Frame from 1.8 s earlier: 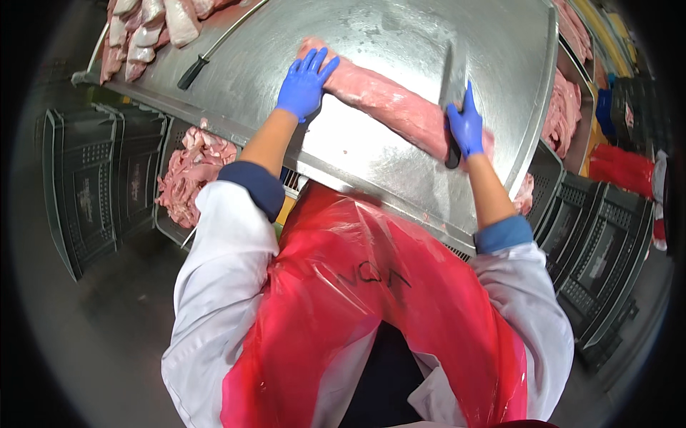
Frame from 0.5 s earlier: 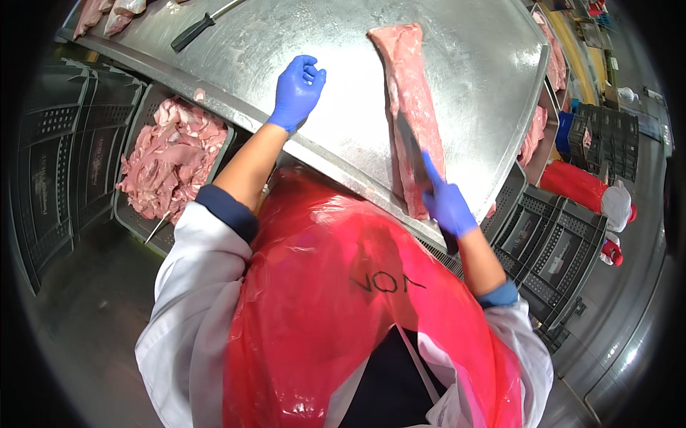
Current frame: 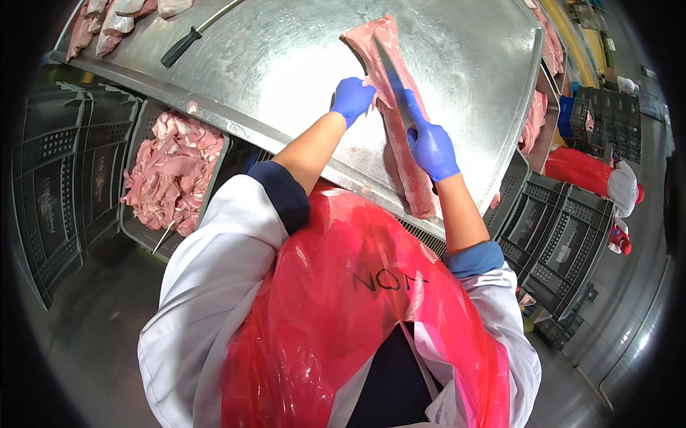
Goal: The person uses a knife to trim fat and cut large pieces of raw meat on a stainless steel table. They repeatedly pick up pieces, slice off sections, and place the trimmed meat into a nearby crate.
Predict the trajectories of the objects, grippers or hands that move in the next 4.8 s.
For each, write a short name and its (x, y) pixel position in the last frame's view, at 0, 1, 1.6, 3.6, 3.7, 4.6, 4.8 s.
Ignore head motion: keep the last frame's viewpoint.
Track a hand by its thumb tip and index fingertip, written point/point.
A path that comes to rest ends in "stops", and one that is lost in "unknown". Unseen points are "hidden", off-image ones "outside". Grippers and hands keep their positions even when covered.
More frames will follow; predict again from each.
large black-handled knife: (402, 98) (378, 107) (394, 128) (439, 150) (442, 157) (447, 231) (445, 241)
long pork loin: (399, 116) (380, 106) (369, 105) (355, 89) (355, 89) (376, 106) (375, 96)
left hand: (372, 90)/(369, 95) (365, 79)/(365, 85) (360, 62)/(361, 64) (75, 261)/(70, 244) (92, 253)/(89, 240) (380, 100)/(368, 94) (396, 91)/(408, 71)
right hand: (415, 134)/(414, 93) (396, 128)/(381, 94) (412, 145)/(390, 112) (447, 179)/(448, 139) (447, 181)/(450, 142) (428, 244)/(457, 233) (425, 250)/(453, 243)

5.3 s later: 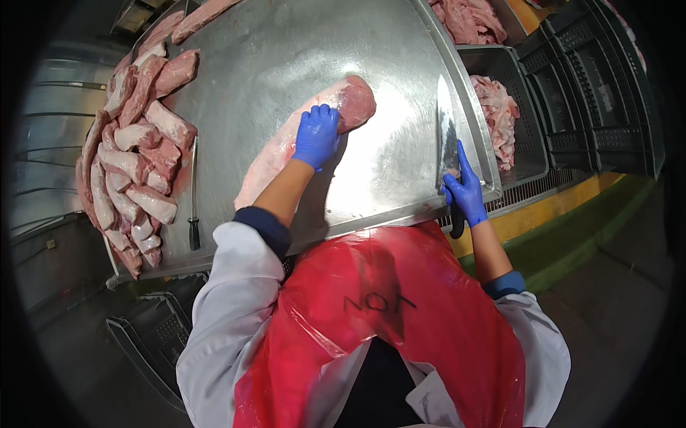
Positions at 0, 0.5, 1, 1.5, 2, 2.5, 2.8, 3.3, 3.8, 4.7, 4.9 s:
large black-handled knife: (449, 155) (364, 105) (330, 113) (359, 160) (320, 143) (314, 116) (310, 130) (304, 155) (282, 178) (272, 223) (261, 215)
long pork loin: (297, 134) (291, 136) (294, 136) (293, 141) (293, 142) (290, 139) (286, 147) stops
long fatty trimming strip: hidden hidden hidden hidden hidden (304, 135) (299, 135) (290, 135) (272, 148) (259, 167) (256, 169)
left hand: (335, 134)/(331, 115) (325, 116)/(319, 117) (320, 114)/(317, 114) (308, 112)/(306, 117) (300, 102)/(300, 108) (295, 140)/(284, 135) (319, 126)/(311, 121) (323, 101)/(310, 102) (320, 104)/(308, 104) (302, 110)/(285, 106) (307, 126)/(289, 117)
right hand: (446, 177)/(459, 144) (370, 121)/(366, 88) (341, 122)/(328, 97) (362, 164)/(347, 135) (322, 146)/(313, 113) (318, 127)/(308, 97) (328, 165)/(321, 145) (314, 171)/(306, 141) (291, 191)/(281, 162) (279, 233)/(267, 204) (263, 223)/(257, 210)

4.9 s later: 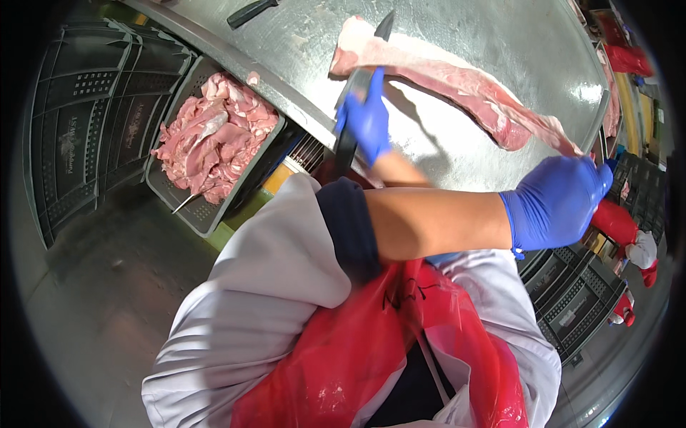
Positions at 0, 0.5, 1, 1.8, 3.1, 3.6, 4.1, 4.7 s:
large black-handled knife: (359, 88) (354, 53) (358, 39) (513, 118) (493, 117) (482, 145) (489, 100) (473, 127)
left hand: (588, 206)/(591, 185) (589, 288)/(606, 263) (637, 321)/(648, 313) (441, 99)/(438, 70) (493, 88)/(483, 83) (493, 80)/(487, 79) (503, 79)/(500, 77) (522, 89)/(518, 87)
right hand: (352, 97)/(358, 77) (343, 52)/(341, 54) (370, 101)/(400, 69) (508, 123)/(532, 109) (486, 126)/(508, 110) (477, 152)/(498, 130) (487, 113)/(499, 84) (473, 135)/(477, 105)

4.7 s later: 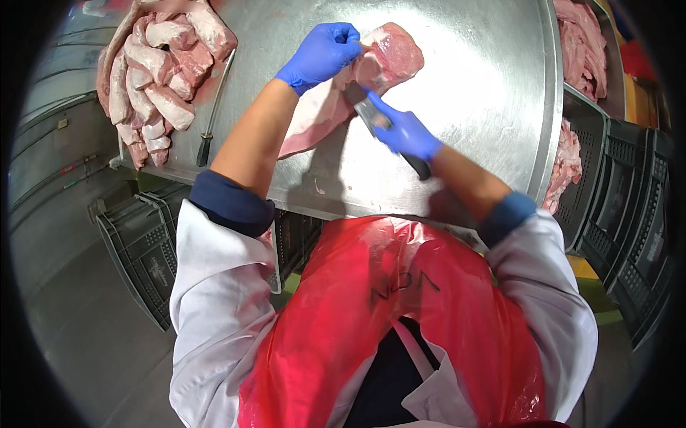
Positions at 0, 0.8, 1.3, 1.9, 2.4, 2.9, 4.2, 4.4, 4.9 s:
large black-handled knife: (372, 116) (327, 115) (312, 142) (445, 186) (407, 120) (400, 119) (282, 150) (279, 144) (241, 190)
wide pale fat strip: hidden (330, 77) (308, 109) (294, 139) (292, 136) (271, 143) (278, 113) (277, 121) (362, 50)
left hand: (358, 49)/(351, 53) (360, 28)/(355, 32) (377, 56)/(370, 59) (266, 125)/(258, 116) (270, 128)/(270, 121) (252, 133)/(256, 132) (244, 124)/(251, 131) (218, 172)/(213, 167) (459, 415)/(440, 320)
right hand: (372, 124)/(366, 91) (327, 126)/(328, 89) (312, 150)/(317, 118) (459, 215)/(445, 170) (403, 145)/(413, 103) (395, 135)/(409, 95) (280, 161)/(286, 129) (273, 156)/(279, 124) (256, 199)/(251, 175)

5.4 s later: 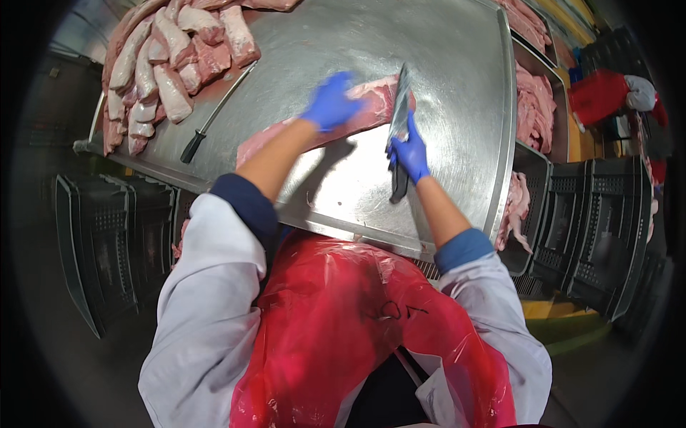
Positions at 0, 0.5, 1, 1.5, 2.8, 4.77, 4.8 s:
large black-handled knife: (398, 131) (394, 126) (439, 136) (386, 136) (350, 134) (372, 98) (370, 99)
long pork loin: (327, 123) (329, 134) (335, 135) (335, 135) (329, 134) (322, 136) (320, 135)
left hand: (366, 99)/(350, 75) (319, 149)/(315, 129) (377, 93)/(363, 91) (361, 88)/(354, 94) (381, 67)/(377, 72) (298, 175)/(282, 153) (297, 183)/(281, 159)
right hand: (393, 140)/(411, 112) (391, 143)/(402, 114) (430, 150)/(452, 125) (389, 140)/(385, 114) (354, 145)/(352, 113) (368, 107)/(375, 80) (366, 106)/(374, 81)

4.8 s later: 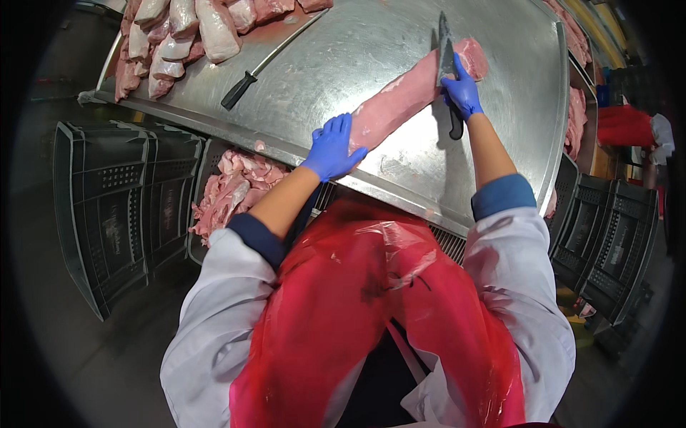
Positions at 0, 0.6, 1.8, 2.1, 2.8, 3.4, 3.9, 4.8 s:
large black-handled knife: (447, 75) (435, 200) (390, 117) (400, 218) (376, 160) (427, 79) (459, 213) (513, 215)
long pork loin: (399, 100) (399, 99) (399, 99) (399, 99) (399, 99) (403, 98) (445, 86) (526, 96)
left hand: (363, 145)/(347, 117) (311, 84)/(301, 69) (241, 171)/(236, 164) (289, 133)/(284, 120) (341, 107)/(343, 106) (375, 135)/(366, 98) (345, 96)/(349, 89) (528, 85)/(522, 80)
right hand: (443, 81)/(453, 58) (435, 219)/(440, 175) (390, 128)/(397, 98) (410, 237)/(401, 196) (383, 170)/(380, 138) (428, 88)/(427, 59) (465, 233)/(468, 200) (505, 233)/(523, 214)

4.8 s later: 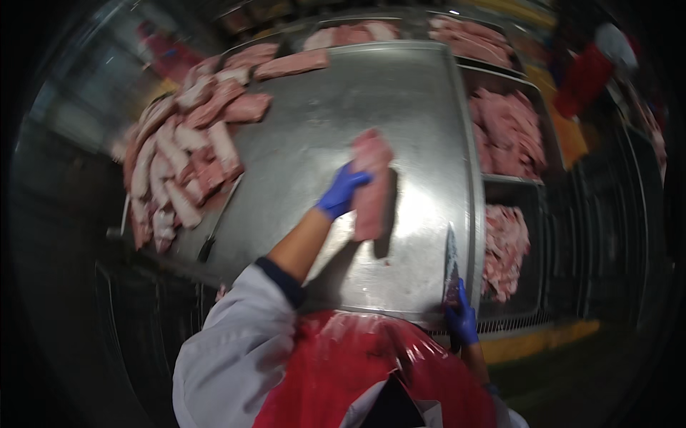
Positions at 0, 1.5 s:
large black-handled knife: (451, 287) (399, 238)
left hand: (371, 171)/(380, 162) (177, 166)/(186, 153)
right hand: (449, 307)/(462, 281) (393, 250)/(410, 228)

